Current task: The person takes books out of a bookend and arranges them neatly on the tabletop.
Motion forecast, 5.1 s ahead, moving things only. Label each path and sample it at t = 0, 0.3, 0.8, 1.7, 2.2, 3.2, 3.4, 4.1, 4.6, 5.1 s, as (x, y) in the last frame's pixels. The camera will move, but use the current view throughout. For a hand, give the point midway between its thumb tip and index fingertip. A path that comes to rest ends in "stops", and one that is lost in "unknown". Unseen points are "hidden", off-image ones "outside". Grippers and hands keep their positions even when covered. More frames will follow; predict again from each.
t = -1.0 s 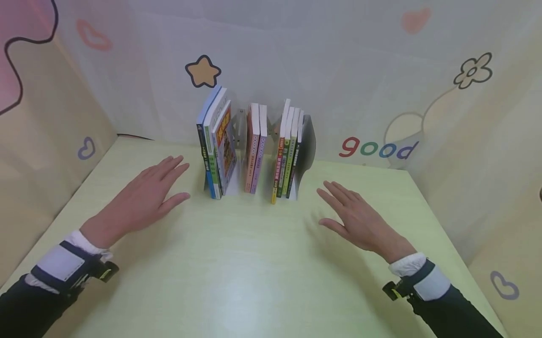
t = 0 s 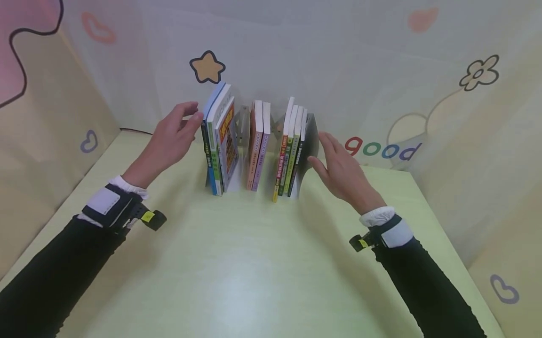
blue children's book with a rabbit on the cover: (208, 146) (209, 146) (210, 146) (210, 146) (208, 140) (187, 163) (182, 172) (167, 211) (196, 229) (217, 236)
left hand: (209, 113) (217, 110) (221, 110) (221, 114) (216, 126) (177, 152) (162, 160) (129, 184) (155, 193) (181, 190)
right hand: (313, 149) (312, 139) (308, 136) (308, 138) (309, 139) (310, 139) (310, 139) (310, 138) (311, 137) (315, 146)

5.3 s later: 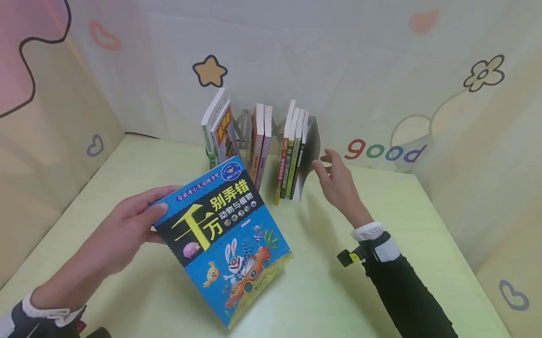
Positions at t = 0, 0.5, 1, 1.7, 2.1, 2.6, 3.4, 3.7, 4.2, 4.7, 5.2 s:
blue children's book with a rabbit on the cover: (224, 240) (240, 242) (260, 244) (268, 248) (268, 250) (278, 247) (331, 239) (348, 243) (365, 254) (370, 267) (371, 276)
left hand: (188, 192) (205, 190) (226, 191) (231, 192) (232, 195) (230, 196) (206, 189) (200, 184) (192, 177) (192, 163) (205, 137)
right hand: (319, 157) (302, 185) (285, 203) (281, 217) (283, 216) (295, 216) (350, 211) (366, 217) (382, 227) (388, 241) (388, 253)

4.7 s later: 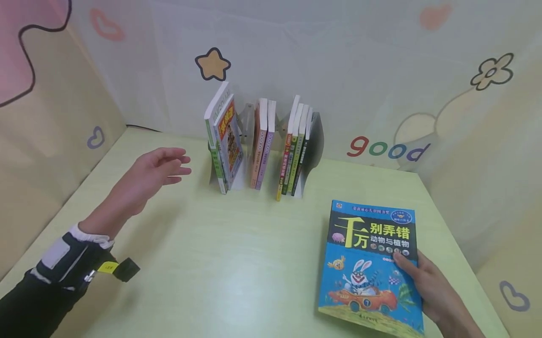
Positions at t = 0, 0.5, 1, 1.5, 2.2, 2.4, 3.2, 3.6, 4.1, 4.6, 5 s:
blue children's book with a rabbit on the cover: (371, 265) (372, 273) (375, 280) (372, 283) (370, 282) (369, 284) stops
left hand: (194, 158) (207, 132) (217, 120) (220, 122) stops
right hand: (389, 240) (389, 252) (389, 256) (385, 259) (384, 264) (385, 268) (386, 273) (387, 265) (386, 257) (393, 227) (387, 183)

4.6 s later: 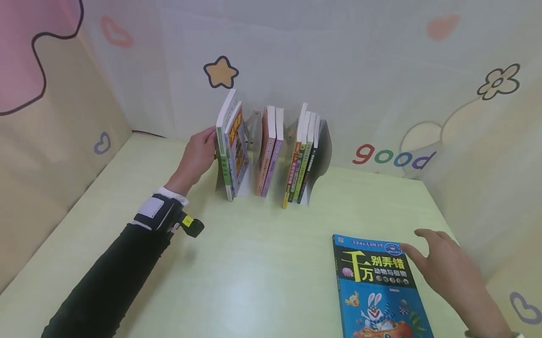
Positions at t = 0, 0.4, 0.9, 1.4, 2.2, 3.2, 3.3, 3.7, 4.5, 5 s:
Sherlock Holmes book with a black back cover: (311, 160) (311, 160) (311, 160) (311, 160) (311, 160) (317, 163) (318, 164) (322, 170) (331, 178) (341, 183)
right hand: (402, 235) (397, 192) (358, 159) (323, 149) (311, 147) (327, 157) (327, 160) (336, 175) (348, 186) (365, 192)

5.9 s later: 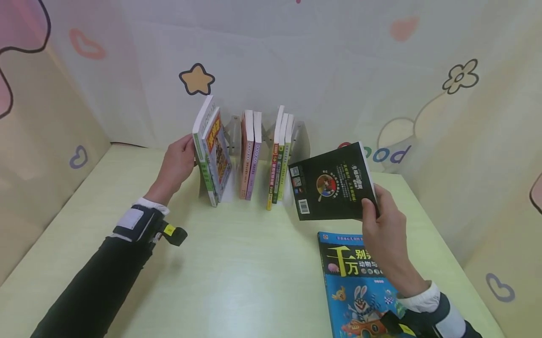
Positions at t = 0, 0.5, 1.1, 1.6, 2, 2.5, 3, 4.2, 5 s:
Sherlock Holmes book with a black back cover: (332, 184) (342, 188) (340, 200) (325, 209) (308, 218) (291, 224) (280, 224) (261, 219) (234, 239)
left hand: (209, 139) (210, 139) (194, 141) (199, 148) (255, 193) (287, 228) (288, 241) (255, 209) (229, 215)
right hand: (360, 189) (372, 191) (375, 197) (364, 202) (347, 205) (329, 206) (310, 205) (298, 183) (313, 151)

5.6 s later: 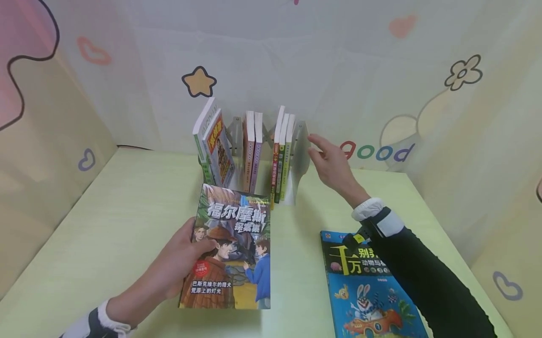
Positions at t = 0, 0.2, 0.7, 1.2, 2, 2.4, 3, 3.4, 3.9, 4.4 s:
Sherlock Holmes book with a black back cover: (230, 247) (235, 253) (259, 265) (276, 269) (285, 275) (284, 276) stops
left hand: (223, 225) (229, 229) (252, 239) (267, 243) (278, 251) (271, 254) (264, 252) (262, 251) (260, 251) (240, 236)

